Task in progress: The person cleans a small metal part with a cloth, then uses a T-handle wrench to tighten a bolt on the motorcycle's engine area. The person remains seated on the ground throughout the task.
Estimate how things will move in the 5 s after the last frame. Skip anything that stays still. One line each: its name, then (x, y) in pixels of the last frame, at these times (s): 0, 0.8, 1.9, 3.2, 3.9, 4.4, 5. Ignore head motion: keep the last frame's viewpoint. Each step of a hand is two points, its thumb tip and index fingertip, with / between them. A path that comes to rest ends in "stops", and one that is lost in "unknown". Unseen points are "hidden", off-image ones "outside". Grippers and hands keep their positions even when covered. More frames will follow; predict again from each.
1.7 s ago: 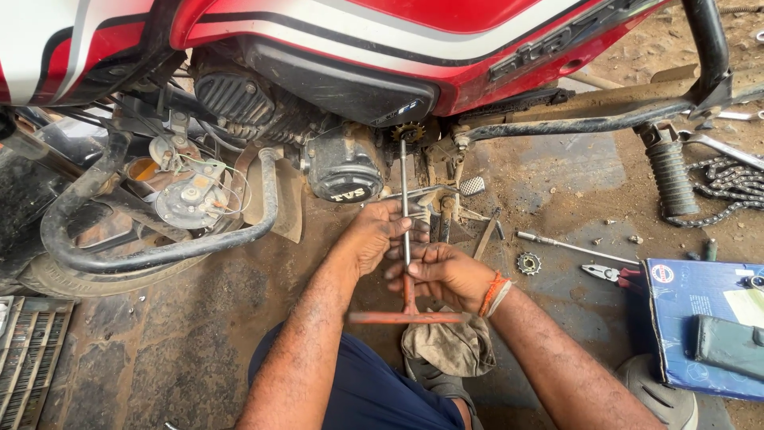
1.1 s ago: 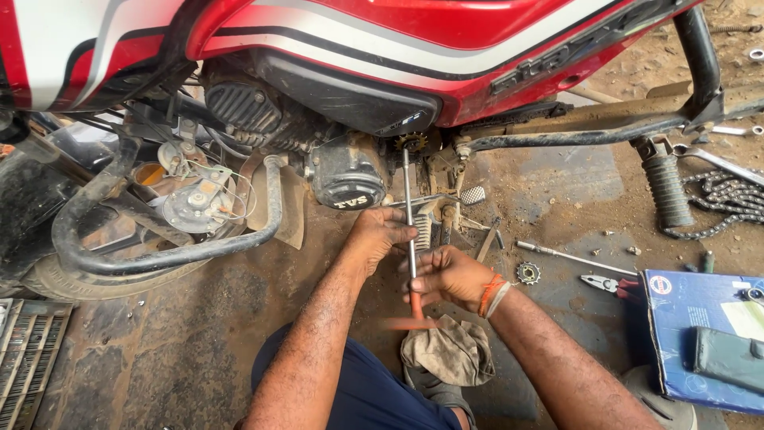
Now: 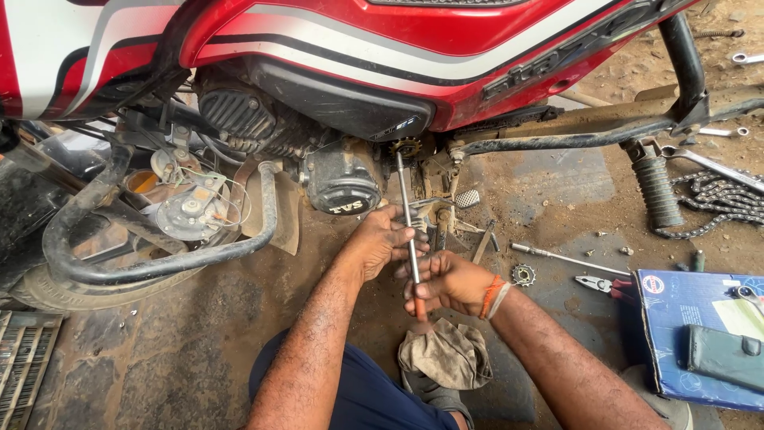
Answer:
T-handle wrench with orange handle: (412, 248) (423, 250) (414, 249) (416, 245) (426, 247) stops
metal gear shift lever: (421, 202) (421, 202) (421, 202) (421, 202) (403, 205) (405, 204) (409, 208)
left hand: (417, 227)/(417, 214) (427, 233)/(427, 227) (421, 232)/(416, 221) (424, 225)/(417, 216) (359, 240)/(344, 228) (369, 222)/(354, 218) (437, 228)/(438, 243)
right hand: (414, 288)/(398, 275) (425, 303)/(411, 282) (410, 294)/(411, 300) (417, 283)/(406, 270) (420, 312)/(442, 253) (428, 297)/(439, 253) (454, 287)/(428, 280)

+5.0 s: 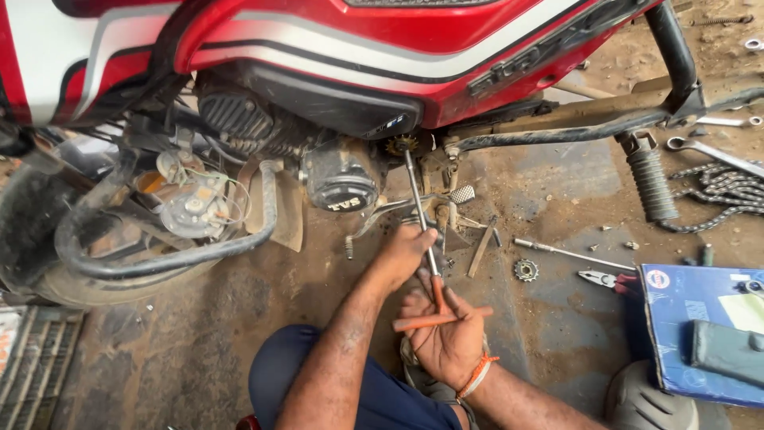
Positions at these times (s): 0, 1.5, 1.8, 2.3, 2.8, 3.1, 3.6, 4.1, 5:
left hand: (437, 227)/(439, 242) (441, 226)/(441, 241) (440, 225)/(440, 238) (438, 234)/(440, 245) (438, 233)/(441, 242) (438, 232)/(441, 240) (437, 230)/(439, 241) (433, 231)/(435, 238) (426, 221)/(430, 225)
right hand: (452, 285)/(428, 278) (425, 311)/(443, 266) (428, 309)/(439, 267) (445, 321)/(451, 269) (442, 319)/(450, 265) (439, 319)/(448, 267) (437, 317)/(448, 265) (442, 323)/(444, 264) (421, 305)/(427, 268)

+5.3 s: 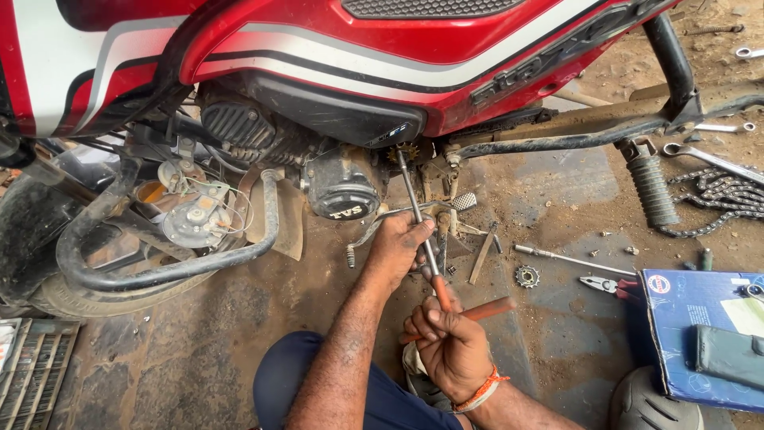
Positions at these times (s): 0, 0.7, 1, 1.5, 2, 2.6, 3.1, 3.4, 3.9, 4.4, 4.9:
T-handle wrench with orange handle: (427, 248) (425, 253) (424, 251) (426, 248) (424, 248) (421, 250) (419, 249) (421, 248) (422, 249) (428, 257) (410, 245)
left hand: (431, 223)/(432, 229) (427, 231)/(432, 232) (426, 228)/(431, 230) (427, 225)/(431, 225) (427, 222)/(430, 225) (423, 227)/(427, 227) (420, 224)/(424, 221) (424, 220)/(429, 224) (424, 225)/(430, 228) (427, 234)/(433, 239) (416, 225)/(419, 227)
right hand: (431, 310)/(422, 275) (432, 326)/(440, 268) (428, 324)/(438, 271) (423, 318)/(434, 255) (416, 326)/(427, 269) (433, 332)/(433, 264) (426, 328)/(431, 260) (424, 327)/(435, 258) (414, 331)/(429, 266) (433, 335)/(438, 269) (411, 337)/(424, 263)

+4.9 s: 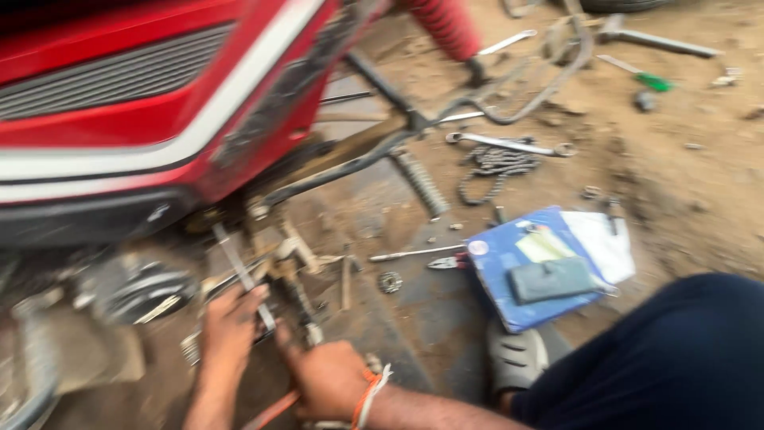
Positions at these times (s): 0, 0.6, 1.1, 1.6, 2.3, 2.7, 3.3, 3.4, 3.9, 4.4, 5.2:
T-handle wrench with orange handle: (263, 313) (269, 321) (288, 310) (280, 312) (276, 315) (280, 312) (368, 276) (371, 274) (286, 287) (263, 278) (263, 305)
metal gear shift lever: (233, 282) (233, 282) (233, 282) (233, 282) (233, 282) (233, 282) (245, 287) (255, 281) (243, 286) (242, 278) (235, 278)
left hand: (262, 290)/(268, 290) (266, 293)/(271, 290) (280, 288)/(284, 289) (273, 288)/(279, 286) (267, 286)/(272, 284) (249, 284)/(238, 281) (253, 315)/(233, 314) (259, 310)/(238, 309) (240, 298)/(227, 303) (239, 296)/(228, 303) (236, 298)/(221, 304)
right hand: (300, 403)/(283, 323) (304, 403)/(280, 330) (326, 383)/(301, 319) (320, 389)/(293, 321) (320, 384)/(288, 313) (322, 385)/(302, 315) (418, 296)/(409, 279) (423, 296)/(406, 274) (339, 330)/(323, 310) (312, 332)/(299, 296) (294, 374)/(279, 312)

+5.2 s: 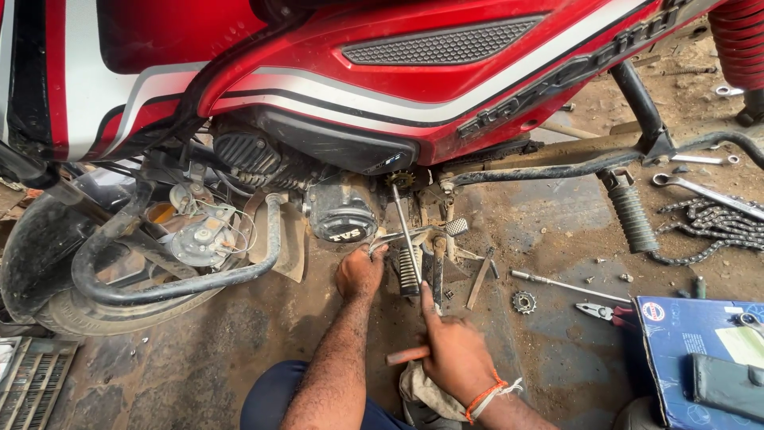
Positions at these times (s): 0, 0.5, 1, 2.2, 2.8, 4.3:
T-handle wrench with orange handle: (415, 270) (434, 275) (482, 331) (610, 405) stops
dirty beige cloth: (427, 391) (427, 391) (427, 391) (544, 404) (698, 361) (597, 353)
metal gear shift lever: (402, 235) (416, 240) (408, 240) (419, 245) stops
left hand: (383, 251)/(368, 249) (394, 250)/(382, 252) (383, 254)/(365, 253) (530, 352)/(537, 354) (680, 387)/(670, 316) (580, 289)/(580, 303)
right hand: (416, 341)/(426, 282) (435, 342)/(441, 287) (494, 427)/(469, 376) (553, 345)/(536, 343) (726, 369)/(638, 314) (738, 411)/(648, 325)

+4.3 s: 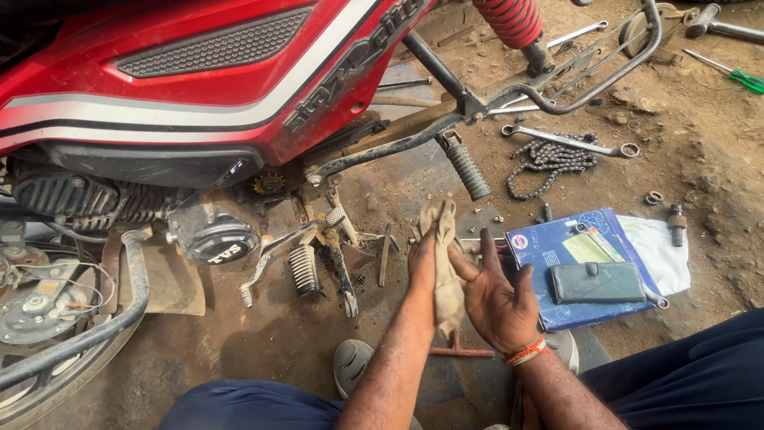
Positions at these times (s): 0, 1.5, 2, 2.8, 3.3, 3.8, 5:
dirty beige cloth: (444, 265) (567, 259) (530, 284) (462, 310) (462, 310) (462, 313) (448, 229)
left hand: (434, 221)/(445, 232) (521, 263)/(530, 249) (519, 283)/(521, 279) (271, 229)/(265, 187) (269, 224)/(254, 198) (283, 229)/(265, 204) (441, 227)/(432, 202)
right hand: (537, 266)/(482, 229) (552, 237)/(537, 240) (532, 248)/(517, 242) (430, 361)/(423, 320) (436, 360)/(430, 330) (448, 365)/(429, 329) (481, 225)/(465, 221)

